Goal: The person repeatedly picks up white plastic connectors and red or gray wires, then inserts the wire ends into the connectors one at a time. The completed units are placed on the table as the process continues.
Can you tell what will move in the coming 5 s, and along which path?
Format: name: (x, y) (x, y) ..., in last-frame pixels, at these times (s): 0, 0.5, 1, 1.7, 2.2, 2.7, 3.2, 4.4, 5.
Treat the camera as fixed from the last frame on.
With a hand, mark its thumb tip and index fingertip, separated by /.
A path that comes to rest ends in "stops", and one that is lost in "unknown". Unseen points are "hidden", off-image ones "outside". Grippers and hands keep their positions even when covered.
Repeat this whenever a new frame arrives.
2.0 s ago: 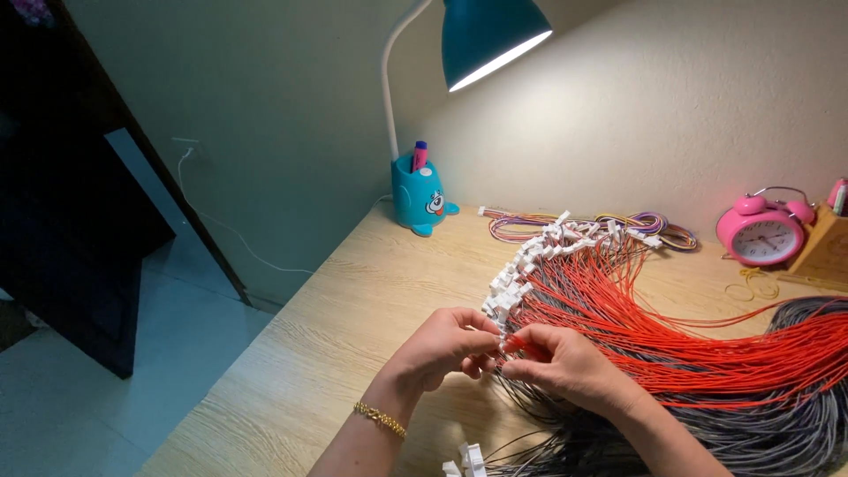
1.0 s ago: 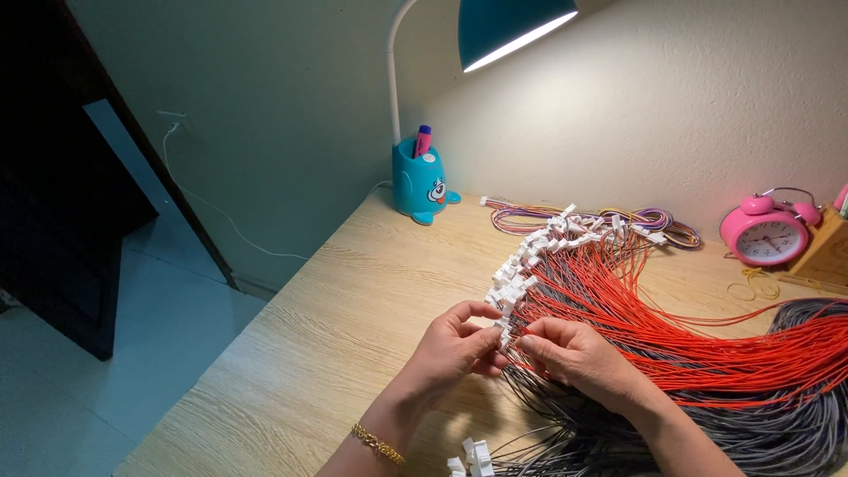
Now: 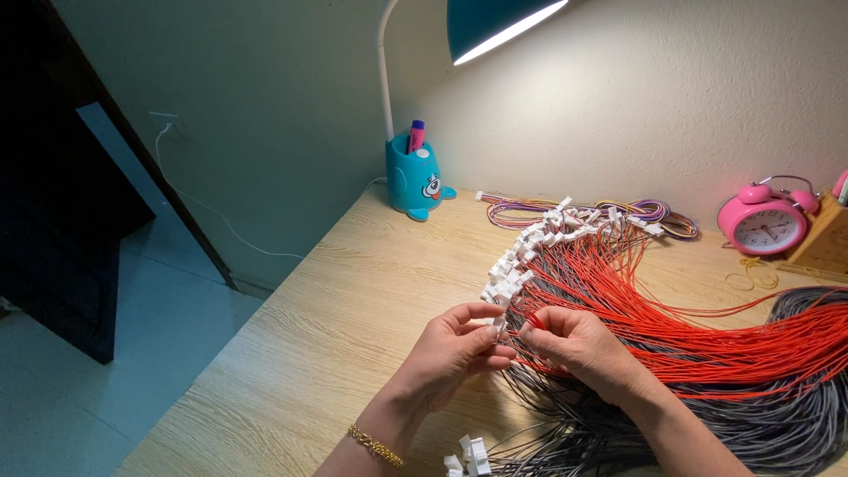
small bunch of red wires: (533, 323) (531, 325) (532, 331) (534, 330) (534, 334) (527, 335) (508, 362) (525, 416) (531, 367)
white connector with gray wire: (500, 326) (499, 326) (499, 325) (498, 327) (499, 327) (501, 333) (495, 365) hidden hidden
white connector with gray wire: hidden hidden hidden hidden hidden hidden hidden (480, 467) (472, 386)
left hand: (500, 329)/(503, 314) (499, 331)/(503, 314) (498, 332)/(503, 315) (497, 333)/(503, 315) (500, 332)/(503, 316) (505, 336)/(506, 320) (487, 328)/(492, 309) (499, 452)/(478, 461) (468, 373)/(468, 374)
right hand: (522, 334)/(529, 343) (520, 337)/(531, 348) (519, 341)/(532, 349) (519, 341)/(538, 347) (518, 345)/(529, 350) (513, 347)/(521, 352) (516, 374)/(509, 379) (527, 444)/(529, 433) (517, 391)/(537, 393)

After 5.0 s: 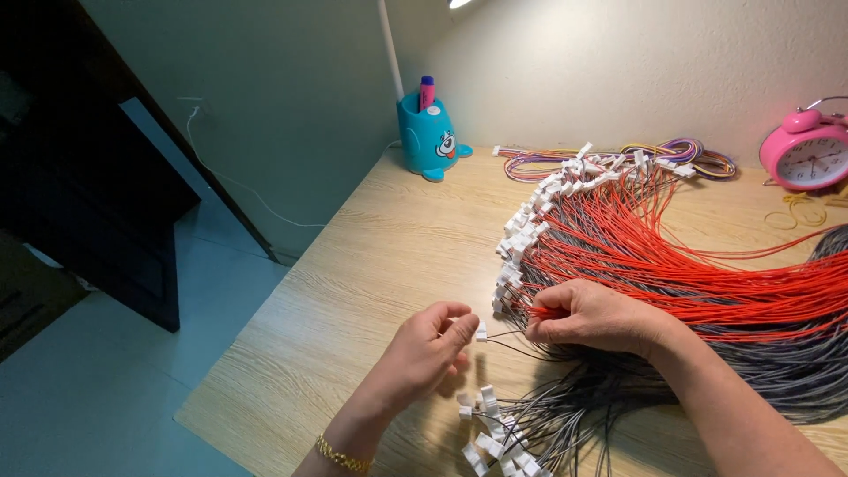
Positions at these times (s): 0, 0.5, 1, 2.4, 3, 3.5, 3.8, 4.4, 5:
small bunch of red wires: (542, 313) (540, 280) (535, 278) (541, 278) (541, 277) (538, 282) (541, 280) (540, 282) (527, 279)
white connector with gray wire: (481, 331) (516, 282) (517, 281) (509, 276) (510, 279) (512, 283) (510, 277) (513, 282) (508, 275)
left hand: (475, 318)/(478, 321) (508, 285)/(525, 277) (520, 282)/(523, 284) (510, 285)/(514, 266) (511, 286)/(516, 268) (513, 289)/(517, 272) (508, 287)/(513, 266) (514, 289)/(517, 268) (497, 287)/(501, 266)
right hand: (528, 336)/(548, 337) (538, 287)/(545, 296) (535, 284)/(545, 295) (523, 288)/(539, 293) (521, 292)/(539, 295) (520, 296)/(534, 299) (525, 289)/(537, 299) (524, 292)/(534, 300) (529, 290)/(522, 298)

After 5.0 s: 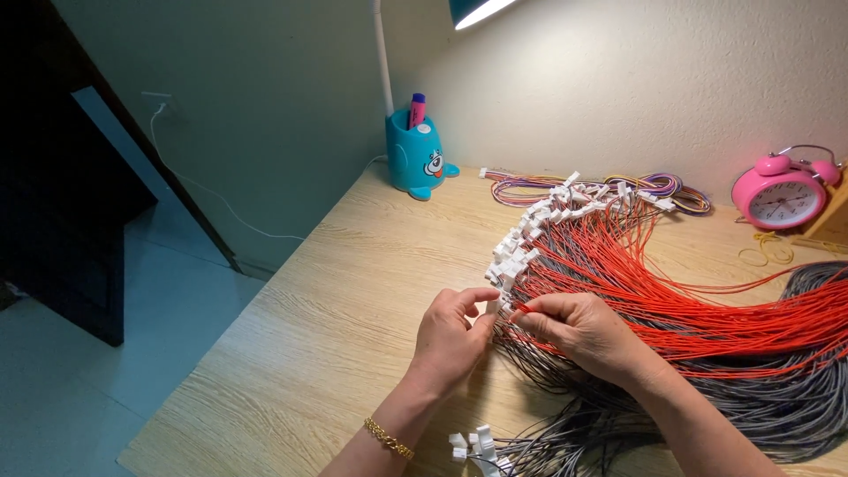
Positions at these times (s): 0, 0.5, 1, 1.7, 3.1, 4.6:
small bunch of red wires: (522, 309) (520, 310) (530, 301) (520, 325) (530, 324) (530, 310)
white connector with gray wire: (504, 303) (505, 304) (489, 333) hidden hidden hidden
white connector with gray wire: hidden hidden hidden hidden (522, 429) (479, 323)
left hand: (491, 315)/(496, 294) (505, 302)/(509, 301) (481, 301)/(480, 286) (509, 441)/(497, 446) (542, 420)/(536, 413) (489, 328)/(491, 320)
right hand: (524, 320)/(517, 327) (521, 322)/(514, 327) (525, 311)/(519, 315) (513, 335)/(533, 355) (519, 332)/(532, 349) (525, 317)/(531, 335)

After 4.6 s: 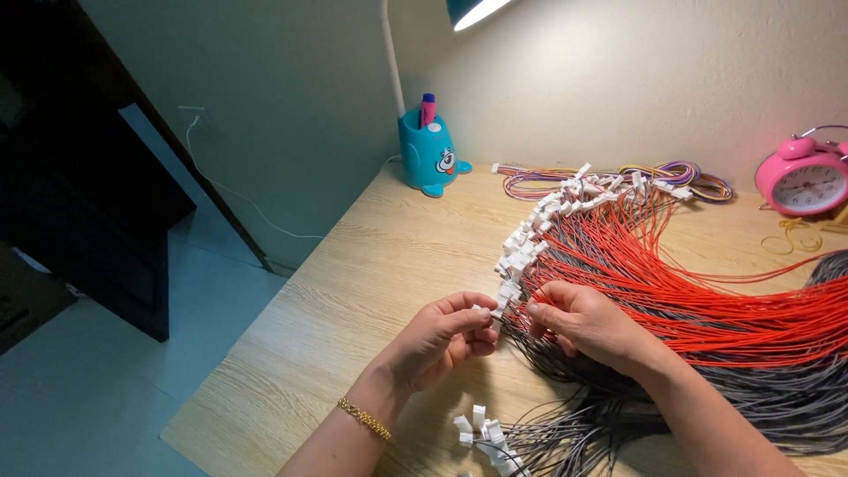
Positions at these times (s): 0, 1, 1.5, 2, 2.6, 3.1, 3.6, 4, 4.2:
small bunch of red wires: (534, 299) (537, 304) (535, 294) (534, 297) (540, 302) (535, 301) (523, 327) (529, 316) (539, 330)
white connector with gray wire: (482, 311) (505, 293) (504, 292) (505, 293) (507, 293) (511, 297) (493, 316) (498, 321) (498, 321)
left hand: (491, 316)/(494, 309) (491, 290)/(504, 279) (496, 300)/(501, 284) (498, 300)/(505, 293) (501, 303)/(505, 294) (507, 305)/(509, 296) (495, 285)/(491, 275) (528, 400)/(519, 358) (518, 454)/(494, 398)
right hand: (529, 306)/(535, 324) (527, 320)/(524, 319) (526, 304)/(531, 313) (523, 305)/(534, 319) (523, 310)/(542, 318) (519, 311)/(530, 315) (525, 342)/(520, 348) (521, 330)/(544, 344) (536, 350)/(529, 350)

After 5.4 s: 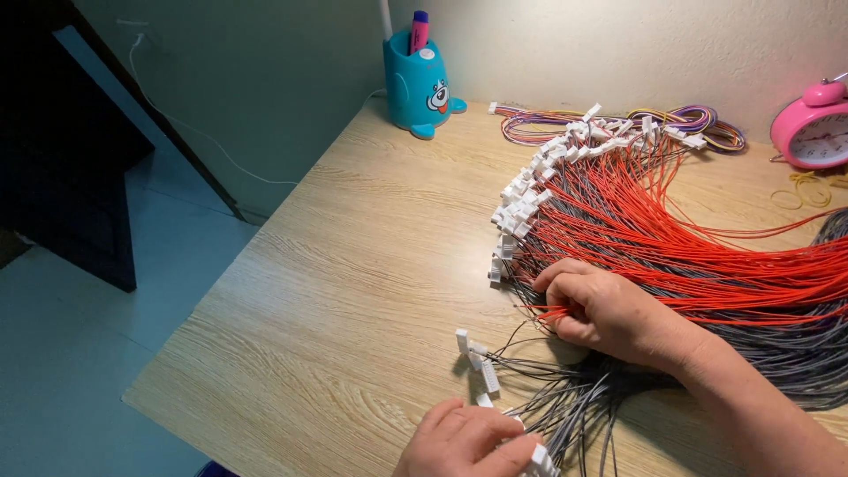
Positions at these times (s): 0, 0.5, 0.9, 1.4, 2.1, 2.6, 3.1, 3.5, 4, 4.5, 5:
small bunch of red wires: (554, 313) (553, 314) (553, 313) (556, 309) (560, 306) (565, 300) (566, 292) (566, 290) (566, 287) (563, 287) (563, 273)
white connector with gray wire: (462, 341) (479, 351) (477, 352) (475, 344) (469, 313) (470, 313) (473, 321) (471, 338) (494, 328) (483, 297) (484, 286)
white connector with gray wire: (489, 376) (489, 376) (489, 376) (489, 376) (490, 342) (502, 340) (502, 347) (508, 351) (469, 365) stops
left hand: (523, 453)/(537, 440) (488, 366)/(487, 358) (493, 419)/(491, 410) (480, 366)/(482, 357) (472, 326)/(488, 315) (491, 328)/(491, 320) (504, 339)/(504, 331) (505, 342)/(492, 345) (504, 338)/(491, 314) (492, 308)/(497, 288) (480, 303)/(498, 267)
right hand: (558, 322)/(561, 316) (559, 324)/(559, 320) (560, 322)/(562, 317) (559, 319)/(566, 319) (558, 315)/(573, 315) (563, 311)/(576, 312) (569, 303)/(582, 305) (570, 302)/(583, 304) (568, 299)/(585, 304) (564, 299)/(564, 301) (560, 290)/(557, 281)

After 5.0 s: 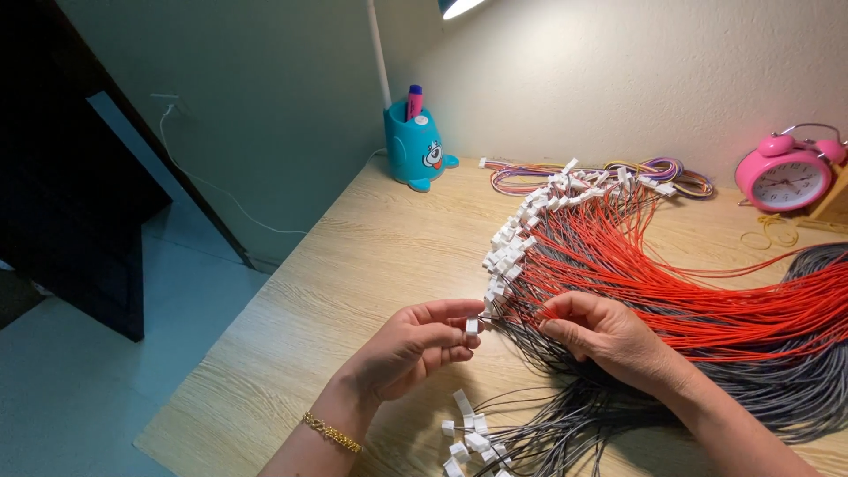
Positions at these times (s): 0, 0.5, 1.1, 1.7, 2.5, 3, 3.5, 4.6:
small bunch of red wires: (547, 313) (533, 305) (525, 315) (526, 317) (532, 318) (534, 323) (533, 322) (531, 329)
white connector with gray wire: (472, 326) (491, 293) (498, 313) stops
left hand: (467, 341)/(484, 308) (493, 298)/(499, 298) (503, 313)/(505, 314) (504, 312)/(504, 316) (492, 313)/(501, 302) (494, 316)/(499, 304) stops
right hand: (545, 328)/(542, 320) (530, 313)/(531, 322) (526, 324)/(524, 332) (527, 326)/(526, 332) (524, 324)/(530, 329) (519, 324)/(526, 330) (517, 326)/(526, 332) (525, 334)/(519, 329)

